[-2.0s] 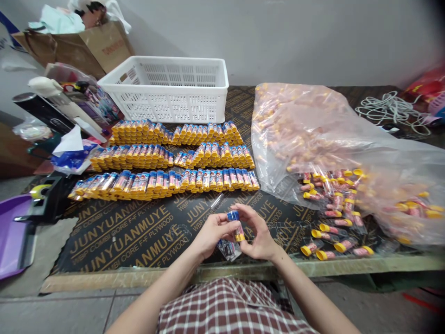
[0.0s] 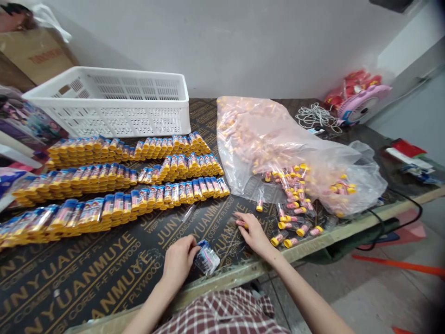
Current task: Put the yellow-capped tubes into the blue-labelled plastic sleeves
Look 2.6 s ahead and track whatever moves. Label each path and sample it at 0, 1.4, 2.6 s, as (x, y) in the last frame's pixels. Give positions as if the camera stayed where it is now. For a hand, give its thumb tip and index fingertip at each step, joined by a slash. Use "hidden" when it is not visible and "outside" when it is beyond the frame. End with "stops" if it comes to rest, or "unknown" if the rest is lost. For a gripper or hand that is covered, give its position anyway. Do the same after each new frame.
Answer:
yellow-capped pink tube: (244, 225) (205, 227) (211, 243)
blue-labelled clear plastic sleeve: (202, 246) (190, 217) (207, 233)
left hand: (197, 246)/(196, 251) (184, 212)/(185, 217) (211, 232)/(213, 233)
right hand: (241, 226)/(235, 216) (217, 239)/(207, 232) (218, 251)/(207, 221)

